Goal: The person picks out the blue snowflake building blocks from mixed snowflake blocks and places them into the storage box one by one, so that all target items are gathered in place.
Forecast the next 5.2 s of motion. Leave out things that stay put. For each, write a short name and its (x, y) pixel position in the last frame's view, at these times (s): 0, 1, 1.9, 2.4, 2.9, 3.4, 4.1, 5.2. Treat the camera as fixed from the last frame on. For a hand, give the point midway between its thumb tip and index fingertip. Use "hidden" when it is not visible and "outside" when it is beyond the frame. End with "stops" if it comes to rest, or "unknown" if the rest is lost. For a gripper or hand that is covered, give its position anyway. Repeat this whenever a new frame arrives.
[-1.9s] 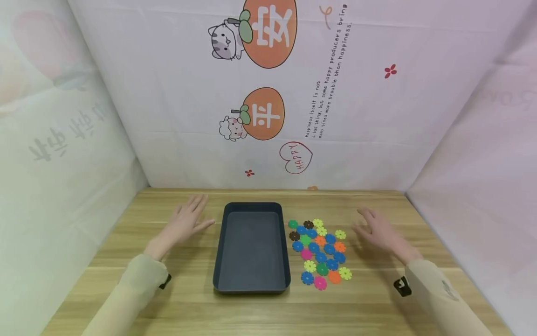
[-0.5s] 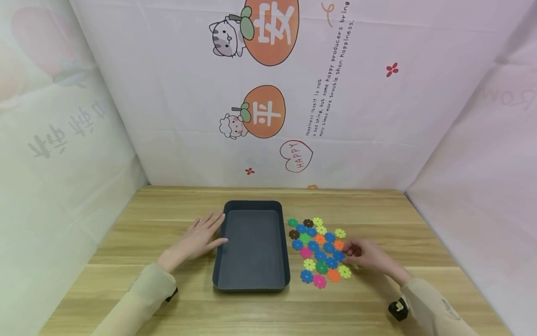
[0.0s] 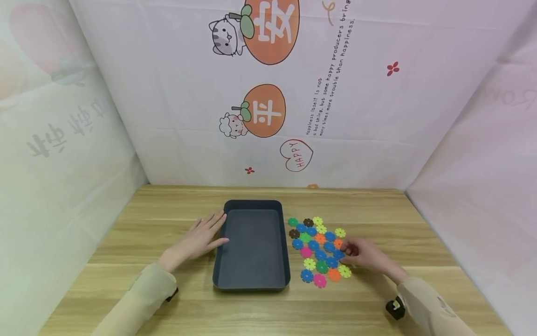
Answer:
blue snowflake block: (339, 255) (340, 254) (338, 253) (321, 245) (293, 233) (267, 241) (241, 263) (236, 273)
right hand: (346, 257) (346, 257) (347, 252) (329, 241) (302, 232) (276, 239) (251, 260) (246, 267)

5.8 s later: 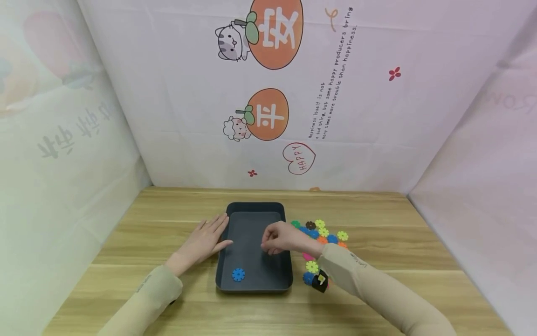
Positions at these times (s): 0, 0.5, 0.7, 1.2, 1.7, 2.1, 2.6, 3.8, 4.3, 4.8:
blue snowflake block: (332, 239) (332, 239) (332, 239) (332, 239) (332, 239) (331, 238) (331, 239) (320, 228) (297, 228) (270, 236)
right hand: (268, 247) (302, 230) (314, 230) (334, 234) (340, 239) (339, 241) (338, 241) (329, 227) (306, 226) (279, 234)

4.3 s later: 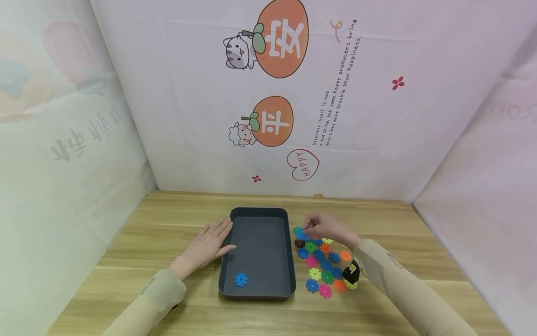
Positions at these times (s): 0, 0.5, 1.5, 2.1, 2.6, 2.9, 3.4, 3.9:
blue snowflake block: (300, 234) (273, 242) (246, 264) (244, 266) stops
right hand: (309, 233) (282, 240) (254, 261) (252, 263) (251, 263) (250, 263) (257, 255) (289, 240)

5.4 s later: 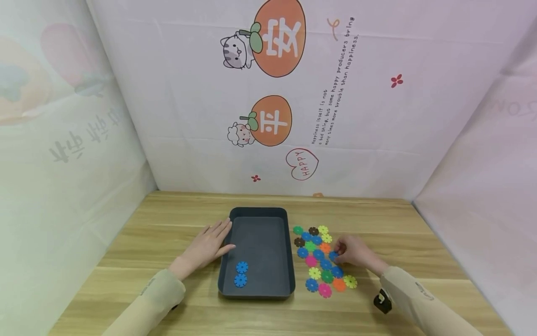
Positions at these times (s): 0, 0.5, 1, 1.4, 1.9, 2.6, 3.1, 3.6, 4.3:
blue snowflake block: (334, 256) (333, 255) (334, 255) (334, 255) (330, 252) (309, 237) (285, 231) (259, 243) (245, 251)
right hand: (341, 258) (341, 257) (341, 257) (343, 253) (338, 250) (321, 237) (295, 231) (268, 241) (253, 249)

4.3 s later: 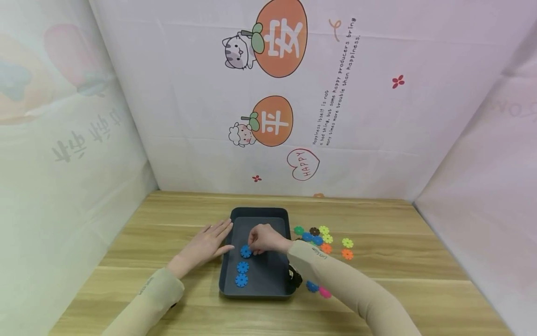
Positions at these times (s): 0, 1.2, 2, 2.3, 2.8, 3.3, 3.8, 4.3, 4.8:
right hand: (254, 249) (253, 251) (298, 232) (318, 243) (338, 263) (346, 274) (344, 274) (345, 274) (346, 270)

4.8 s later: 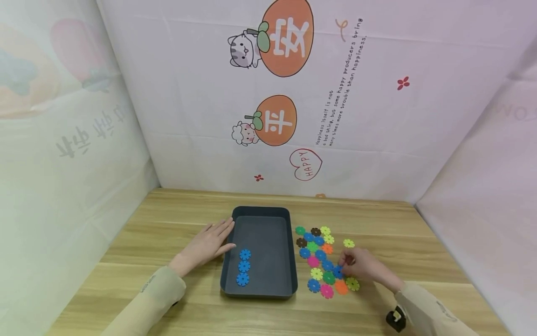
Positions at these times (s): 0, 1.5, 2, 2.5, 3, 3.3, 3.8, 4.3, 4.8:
blue snowflake block: (338, 272) (269, 237) (251, 239) (246, 242) stops
right hand: (347, 270) (277, 234) (259, 237) (255, 239) (255, 240) (254, 240) (262, 233) (297, 228) (323, 246)

